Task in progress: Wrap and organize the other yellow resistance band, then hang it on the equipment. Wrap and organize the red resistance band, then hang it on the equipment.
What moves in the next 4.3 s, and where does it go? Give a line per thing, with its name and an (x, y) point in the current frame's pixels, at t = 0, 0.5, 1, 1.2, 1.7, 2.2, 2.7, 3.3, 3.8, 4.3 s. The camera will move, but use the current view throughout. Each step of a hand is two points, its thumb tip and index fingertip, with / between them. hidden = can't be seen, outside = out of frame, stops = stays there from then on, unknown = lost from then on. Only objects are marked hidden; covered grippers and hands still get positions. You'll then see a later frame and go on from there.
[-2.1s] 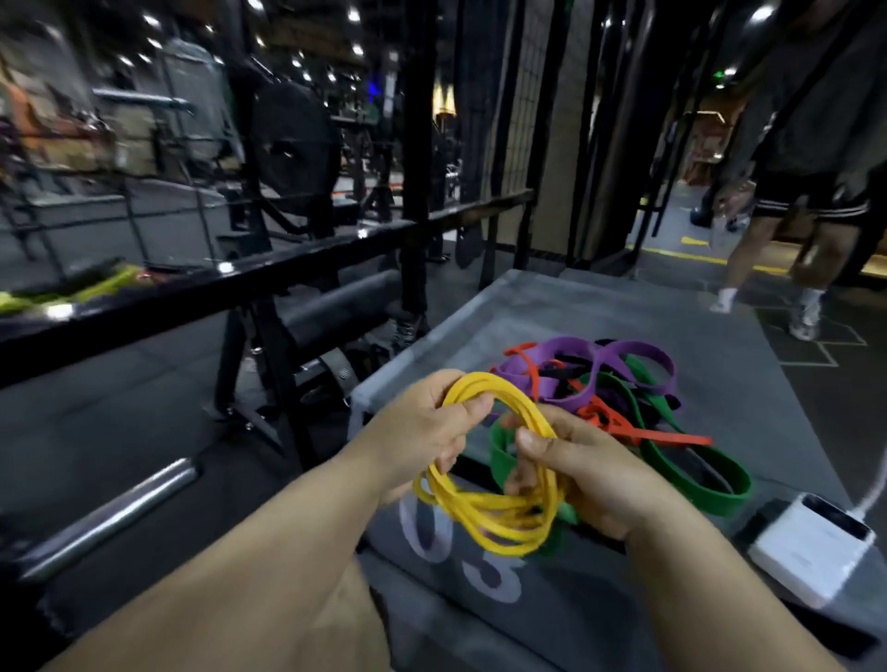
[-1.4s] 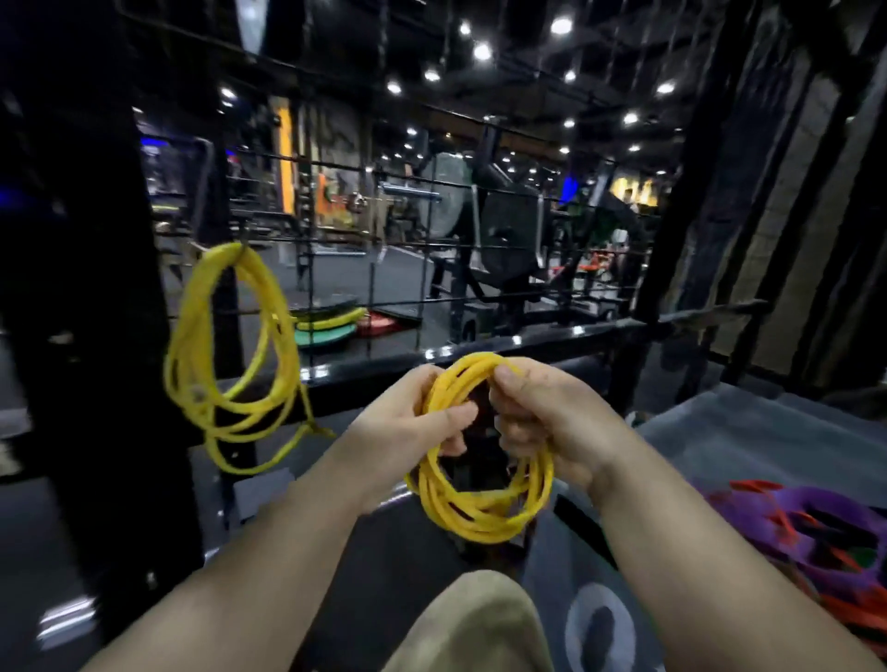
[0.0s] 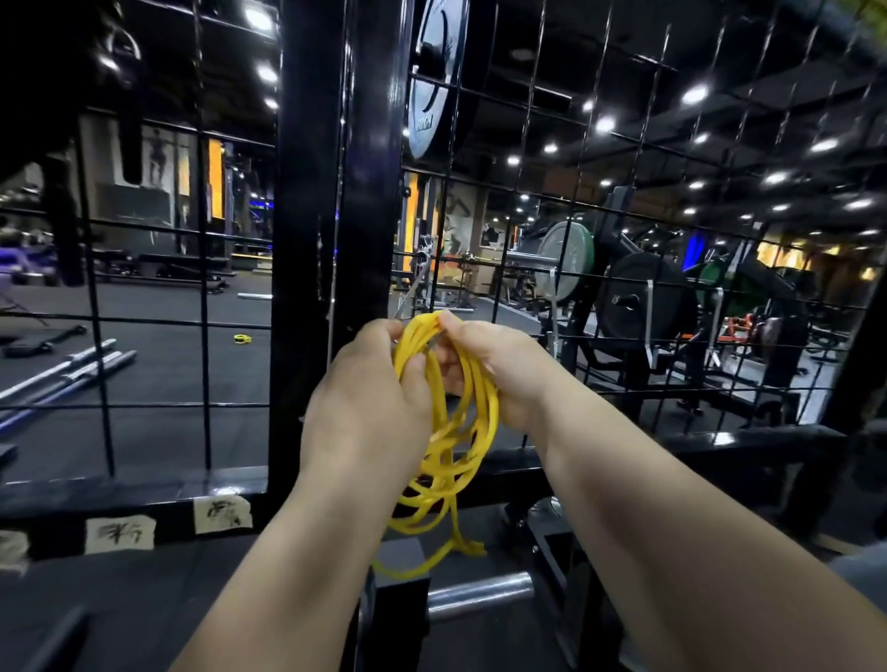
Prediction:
yellow resistance band: (446, 405) (449, 408) (473, 413) (490, 408) (477, 415) (445, 427) (434, 417) (428, 409) (393, 393) hidden
left hand: (418, 342)/(408, 324) (423, 343)/(413, 347) (443, 342)/(434, 383) (453, 354)/(444, 368) (442, 354)/(448, 353) (450, 416)/(442, 423) (453, 460)/(449, 464) (448, 511)/(454, 511) (677, 578)/(684, 607) outside
right hand: (436, 312)/(431, 345) (447, 319)/(434, 343) (464, 315)/(479, 372) (472, 310)/(481, 360) (463, 324)/(460, 358) (468, 372)/(443, 403) (449, 412)/(452, 428) (479, 479)/(471, 492) (735, 567)/(708, 594) outside

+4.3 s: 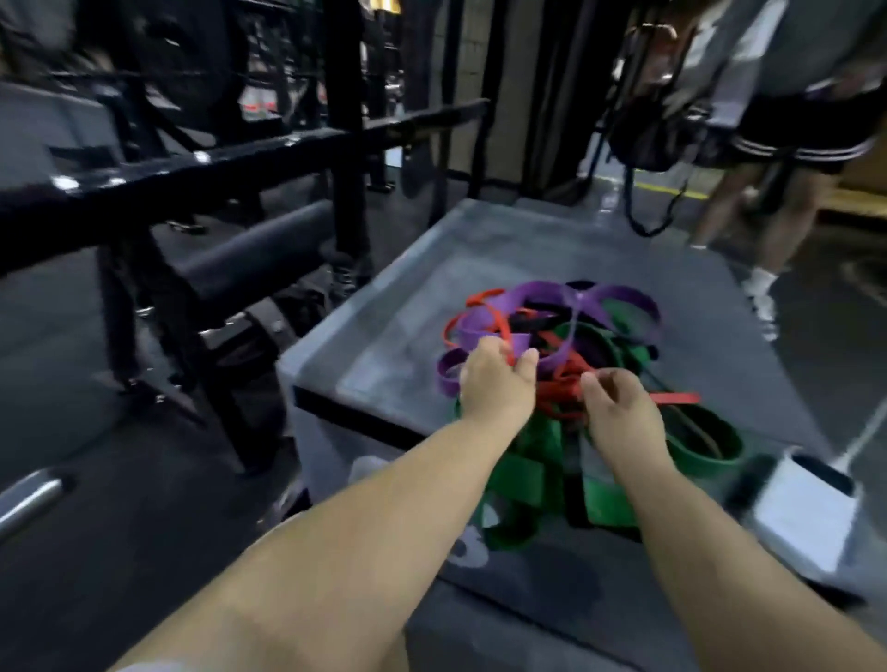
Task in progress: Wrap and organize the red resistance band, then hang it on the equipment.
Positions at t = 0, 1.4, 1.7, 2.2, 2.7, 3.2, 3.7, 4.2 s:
red resistance band: (561, 381) (670, 328) (679, 354) (602, 360) (603, 325) (639, 279) (669, 251) (726, 239)
purple resistance band: (554, 316) (564, 313) (551, 314) (551, 314) (549, 294) (565, 235) (596, 233) (613, 237)
green resistance band: (554, 471) (554, 471) (576, 454) (570, 456) (566, 406) (586, 318) (605, 285) (605, 285)
left hand: (531, 352)/(510, 361) (536, 337)/(524, 325) (581, 395)/(569, 351) (537, 443)/(513, 361) (523, 365)/(529, 340) (538, 281)/(549, 253) (556, 267)/(537, 265) (560, 308)/(543, 273)
right hand: (586, 373)/(583, 388) (690, 300)/(680, 322) (691, 322)/(695, 336) (572, 402)/(635, 372) (603, 355)/(619, 345) (627, 313)/(651, 310) (640, 266)/(652, 267) (688, 255)/(696, 243)

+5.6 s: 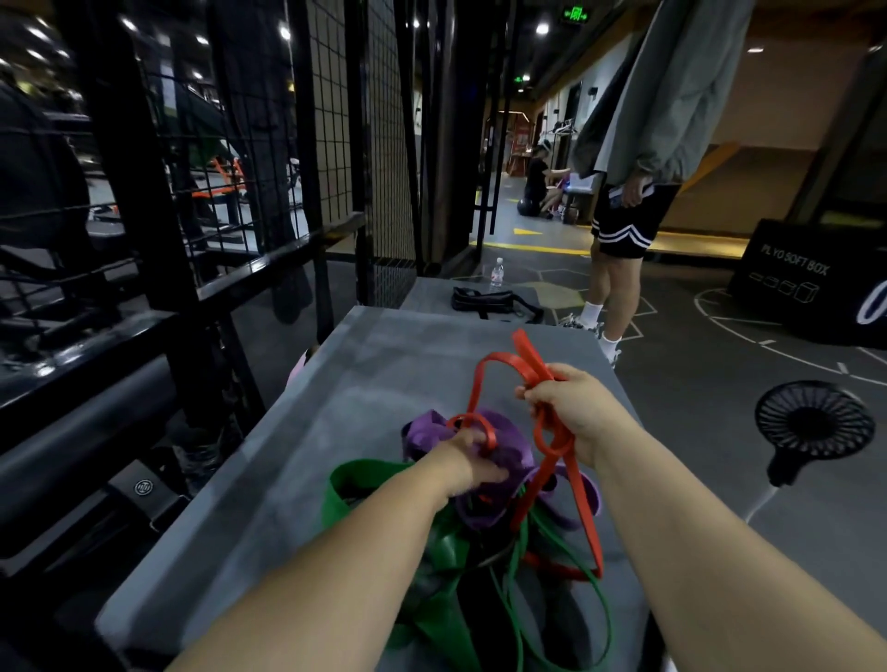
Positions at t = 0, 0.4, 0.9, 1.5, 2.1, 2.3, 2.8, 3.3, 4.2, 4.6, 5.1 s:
red resistance band: (547, 436) (557, 429) (560, 432) (496, 468) (489, 452) (481, 446) (538, 373) (552, 396) (584, 426) (577, 431) (578, 432)
purple resistance band: (485, 464) (474, 486) (474, 486) (474, 486) (474, 486) (474, 486) (474, 486) (511, 400) (489, 354) (514, 390) (513, 368)
black resistance band: (485, 589) (485, 589) (485, 589) (485, 589) (485, 589) (485, 589) (485, 589) (485, 589) (475, 354) (442, 405) (433, 402)
left hand: (506, 472)/(497, 448) (457, 429)/(449, 441) (438, 300)/(443, 320) (449, 213)/(463, 225) (436, 139)/(453, 158) (412, 129)/(426, 139) (470, 279)/(478, 278) (518, 391)/(507, 372) (480, 219)/(475, 226) (509, 247)/(502, 260) (489, 222)/(508, 230)
right hand: (526, 399)/(521, 383) (538, 346)/(540, 351) (533, 374)/(543, 360) (461, 402)/(512, 418) (500, 312)/(457, 327) (461, 318)/(431, 355) (539, 205)/(524, 239) (573, 197)/(565, 229) (583, 256)/(574, 274) (506, 301)/(534, 304) (488, 325)/(506, 292)

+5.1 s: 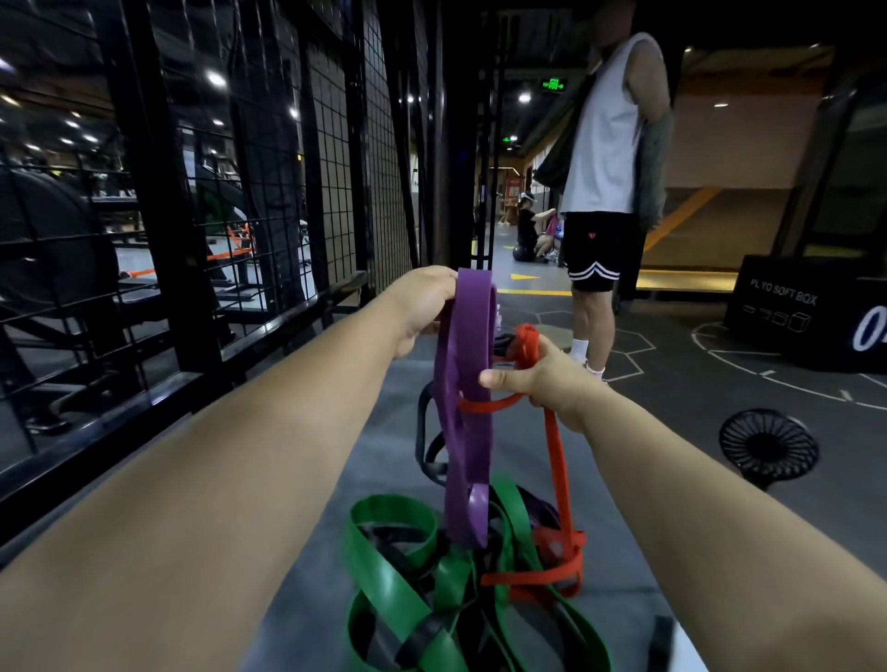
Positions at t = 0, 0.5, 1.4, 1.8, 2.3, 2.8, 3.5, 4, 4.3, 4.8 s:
red resistance band: (557, 464) (543, 467) (536, 494) (548, 514) (564, 512) (566, 510) (589, 483) (557, 461) (556, 463) (552, 449)
purple resistance band: (467, 409) (466, 417) (455, 458) (460, 424) (458, 531) (428, 536) (425, 488) (404, 534) stops
black resistance band: (432, 436) (432, 436) (432, 436) (432, 436) (432, 436) (432, 436) (432, 436) (432, 436) (480, 434) (458, 379)
left hand: (470, 289)/(486, 295) (479, 308)/(491, 311) (473, 377)/(467, 349) (472, 313)/(462, 293) (482, 385)/(475, 362) (488, 409)/(471, 386) (404, 335)/(388, 347) (464, 443)/(450, 435) (493, 439)/(487, 447) (498, 270)/(491, 285)
right hand: (473, 374)/(490, 344) (470, 379)/(476, 354) (451, 401)/(467, 403) (459, 426)/(486, 434) (463, 427)/(483, 425) (462, 430)/(494, 422) (544, 351)/(552, 367) (517, 332)/(517, 357) (524, 321)/(523, 344) (507, 311)/(506, 313)

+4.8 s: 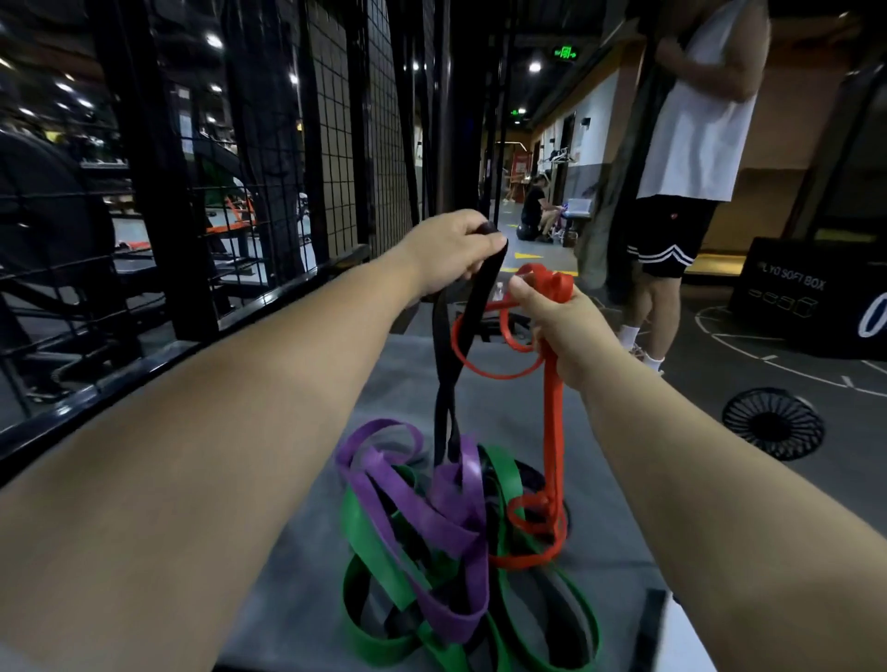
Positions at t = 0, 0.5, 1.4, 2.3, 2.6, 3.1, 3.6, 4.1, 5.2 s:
red resistance band: (552, 423) (525, 426) (530, 424) (561, 404) (568, 418) (549, 425) (535, 433) (532, 387) (535, 419)
black resistance band: (457, 346) (460, 297) (475, 292) (441, 331) (453, 309) (481, 298) (465, 338) (458, 294) (465, 308)
left hand: (502, 236)/(495, 252) (504, 128)/(500, 161) (407, 134)/(433, 159) (470, 274)/(459, 285) (432, 178)/(452, 186) (495, 196)/(513, 188) (466, 253)/(460, 255) (481, 357)/(479, 354) (435, 214)/(448, 264)
right hand: (510, 280)/(509, 283) (451, 295)/(463, 288) (481, 271)/(481, 275) (538, 210)/(557, 245) (515, 249)/(527, 294) (468, 286)/(513, 293) (455, 280)/(479, 285) (487, 188)/(511, 204) (553, 229)/(555, 276)

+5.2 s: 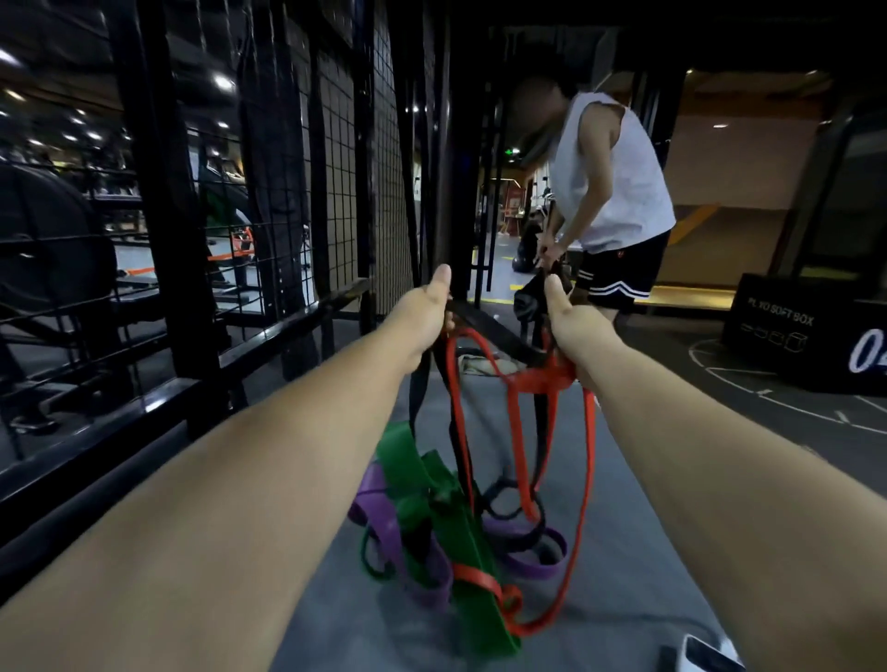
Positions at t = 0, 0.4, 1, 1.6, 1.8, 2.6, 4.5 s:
red resistance band: (541, 464) (549, 457) (553, 489) (546, 469) (564, 500) (528, 467) (554, 371)
black resistance band: (478, 360) (471, 329) (457, 394) (475, 413) (450, 403) (470, 343) (502, 560)
left hand: (443, 260)/(453, 307) (452, 177)/(461, 235) (438, 370)/(414, 392) (497, 369)/(494, 381) (472, 261)/(482, 288) (501, 438)/(483, 419) (562, 458)/(525, 388)
right hand: (557, 276)/(558, 319) (547, 277)/(541, 335) (529, 312)/(540, 333) (515, 291)/(543, 320) (476, 331)/(517, 357) (491, 276)/(494, 281) (567, 107)/(592, 120)

